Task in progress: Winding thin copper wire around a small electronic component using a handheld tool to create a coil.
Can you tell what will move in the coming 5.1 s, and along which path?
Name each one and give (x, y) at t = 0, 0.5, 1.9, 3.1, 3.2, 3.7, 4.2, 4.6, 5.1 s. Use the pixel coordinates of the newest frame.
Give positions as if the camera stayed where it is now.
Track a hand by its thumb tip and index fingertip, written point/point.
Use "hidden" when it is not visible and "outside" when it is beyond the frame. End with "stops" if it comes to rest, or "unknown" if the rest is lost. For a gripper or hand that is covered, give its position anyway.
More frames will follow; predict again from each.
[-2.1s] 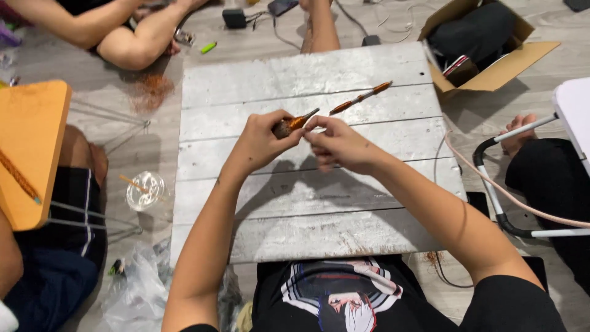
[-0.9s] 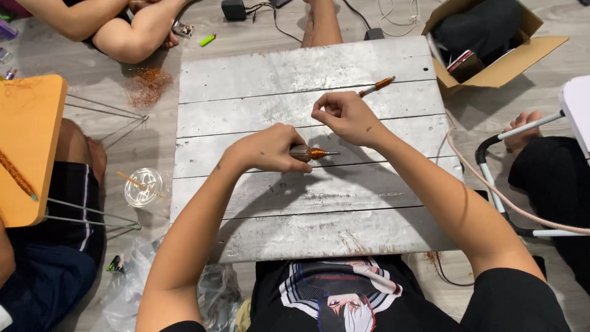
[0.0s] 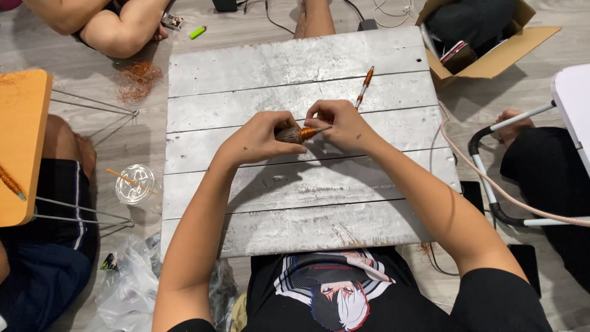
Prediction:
screwdriver wound with copper wire: (300, 135) (299, 131) (305, 140) (303, 141) (296, 126) (302, 143) (292, 120) (305, 153) (293, 119)
pen wrapped in copper wire: (360, 97) (363, 99) (348, 102) (321, 108) (319, 107) (318, 117) (317, 127) (320, 116) (321, 122)
left hand: (304, 150)/(295, 136) (305, 147)/(296, 138) (305, 155)/(303, 146) (306, 152)/(299, 150) (300, 140)/(293, 143) (300, 158)/(298, 156) (296, 135)/(291, 138) (301, 163)/(293, 168) (299, 131)/(291, 137)
right hand: (310, 123)/(311, 122) (309, 126)/(309, 124) (312, 120)/(313, 119) (308, 124)/(309, 124) (308, 129)/(309, 129) (308, 127)/(309, 126) (309, 134)/(307, 134) (310, 126)/(311, 125) (305, 125)/(304, 128)

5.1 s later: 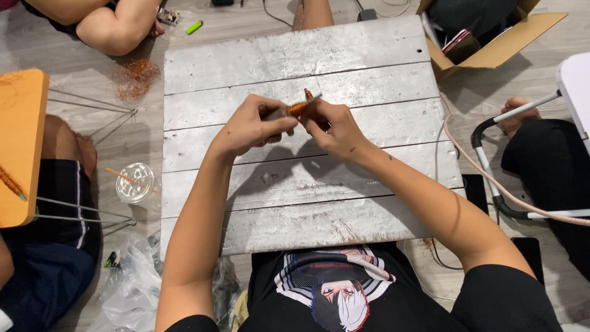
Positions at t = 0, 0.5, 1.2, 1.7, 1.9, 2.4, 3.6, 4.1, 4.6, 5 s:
screwdriver wound with copper wire: (289, 112) (296, 144) (286, 99) (248, 79) (222, 71) (134, 50) (238, 95) (282, 118) (293, 127) (284, 103)
pen wrapped in copper wire: (317, 113) (326, 80) (323, 108) (324, 102) (323, 101) (360, 93) (372, 89) stops
left hand: (296, 123)/(288, 130) (295, 151)/(286, 157) (294, 101)/(298, 104) (257, 78)/(264, 82) (228, 68)/(235, 75) (130, 38)/(139, 45) (248, 101)/(255, 99) (290, 127)/(289, 124) (298, 144)/(291, 139) (291, 119)/(282, 113)
right hand: (302, 118)/(301, 121) (302, 122)/(308, 129) (299, 119)/(301, 110) (313, 101)/(307, 92) (316, 104)/(308, 93) (355, 100)/(345, 88) (350, 91)/(345, 86) (307, 132)/(306, 132) (302, 128)/(301, 127) (308, 119)/(306, 117)

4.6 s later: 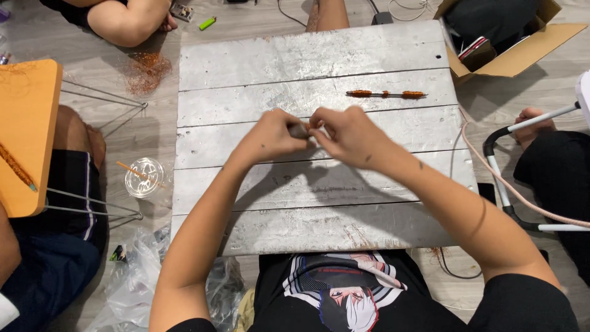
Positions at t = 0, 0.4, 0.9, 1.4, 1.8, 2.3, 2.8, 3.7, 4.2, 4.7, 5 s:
screwdriver wound with copper wire: (304, 131) (297, 106) (297, 110) (303, 130) (304, 133) (296, 126) (296, 120) (294, 119) (305, 154) (295, 130) (303, 144)
pen wrapped in copper wire: (386, 94) (386, 94) (386, 94) (386, 94) (386, 94) (386, 94) (386, 94) (386, 94) (383, 99) (372, 116) (348, 126)
left hand: (308, 148)/(301, 143) (303, 123)/(294, 116) (303, 124)/(292, 114) (307, 148)/(300, 127) (305, 149)/(299, 135) (296, 141)/(295, 129) (298, 134)/(291, 127) (299, 133)/(291, 124) (305, 161)/(300, 150) (295, 145)/(293, 133) (302, 155)/(298, 145)
right hand: (314, 132)/(314, 132) (321, 124)/(318, 122) (315, 134)/(311, 135) (312, 133)/(310, 131) (316, 121)/(313, 121) (311, 130)/(307, 130) (310, 137)/(308, 135) (312, 136)/(312, 135) (316, 128)/(316, 127) (310, 136)/(310, 134) (312, 134)/(312, 133)

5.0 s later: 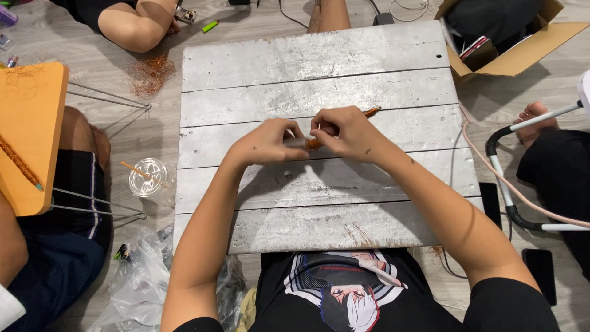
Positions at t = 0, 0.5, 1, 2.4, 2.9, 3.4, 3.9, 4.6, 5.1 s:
screwdriver wound with copper wire: (306, 143) (308, 151) (297, 121) (302, 163) (301, 126) (297, 110) (250, 81) (155, 76) (221, 81)
pen wrapped in copper wire: (350, 124) (341, 121) (338, 130) (360, 121) (356, 127) (343, 129) (348, 120) (391, 90) (377, 101)
left hand: (305, 154)/(301, 144) (304, 161)/(304, 149) (298, 136)/(294, 123) (301, 175)/(300, 164) (305, 141)/(305, 128) (304, 114)/(307, 115) (253, 82)/(261, 86) (145, 65)/(160, 71) (232, 81)/(237, 85)
right hand: (315, 133)/(315, 132) (316, 127)/(317, 125) (314, 137)/(313, 135) (318, 141)/(312, 136) (317, 130)/(319, 130) (317, 126)/(312, 118) (327, 123)/(323, 113) (375, 89)/(370, 81) (367, 100)/(351, 94)

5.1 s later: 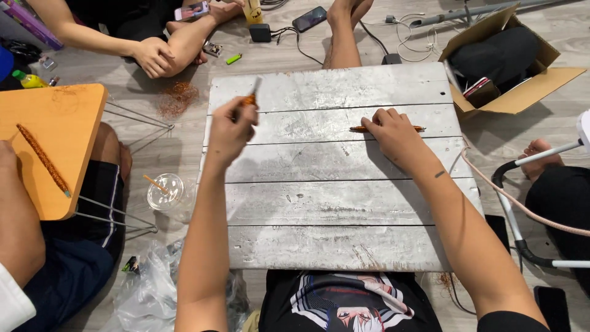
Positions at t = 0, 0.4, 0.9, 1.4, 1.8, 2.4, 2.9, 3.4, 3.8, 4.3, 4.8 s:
screwdriver wound with copper wire: (246, 106) (311, 139) (318, 155) (312, 149) (315, 160) (309, 145) (318, 172) (308, 140) (322, 170) (316, 138) (324, 166)
left hand: (256, 107)/(260, 110) (321, 143)/(319, 134) (324, 165)/(320, 152) (317, 164)/(306, 155) (314, 175)/(313, 166) (312, 161)/(302, 162) (317, 186)/(316, 183) (314, 156)/(304, 154) (320, 184)/(318, 177) (318, 152)/(314, 147) (324, 181)/(328, 170)
right hand: (378, 127)/(363, 121) (320, 153)/(314, 146) (330, 158)/(327, 157) (326, 163)/(325, 163) (328, 161)/(325, 160) (327, 165)/(326, 164) (332, 149)/(333, 148) (326, 160)/(323, 158) (335, 152)/(334, 153) (333, 154)/(332, 153) (340, 146)/(338, 144)

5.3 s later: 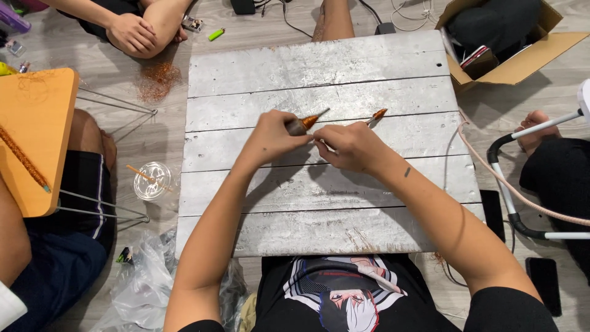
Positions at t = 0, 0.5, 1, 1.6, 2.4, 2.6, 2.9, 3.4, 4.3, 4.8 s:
screwdriver wound with copper wire: (302, 124) (300, 125) (293, 117) (191, 85) (71, 94) (121, 104) (245, 113) (303, 126) (291, 123) (300, 144)
pen wrapped in copper wire: (363, 127) (360, 125) (358, 122) (371, 113) (394, 99) (391, 97) (381, 97) stops
left hand: (307, 141)/(300, 137) (307, 132)/(310, 128) (303, 123)/(306, 118) (196, 73)/(202, 80) (72, 88)/(80, 90) (131, 98)/(134, 100) (261, 121)/(265, 114) (313, 132)/(312, 127) (299, 139)/(284, 144) (310, 160)/(294, 161)
right hand: (320, 139)/(317, 139) (323, 131)/(319, 128) (327, 126)/(326, 121) (347, 109)/(343, 100) (372, 96)/(368, 88) (372, 100)/(364, 90) (366, 99)/(352, 86) (316, 140)/(313, 137) (316, 146)/(315, 147) (311, 138)/(312, 138)

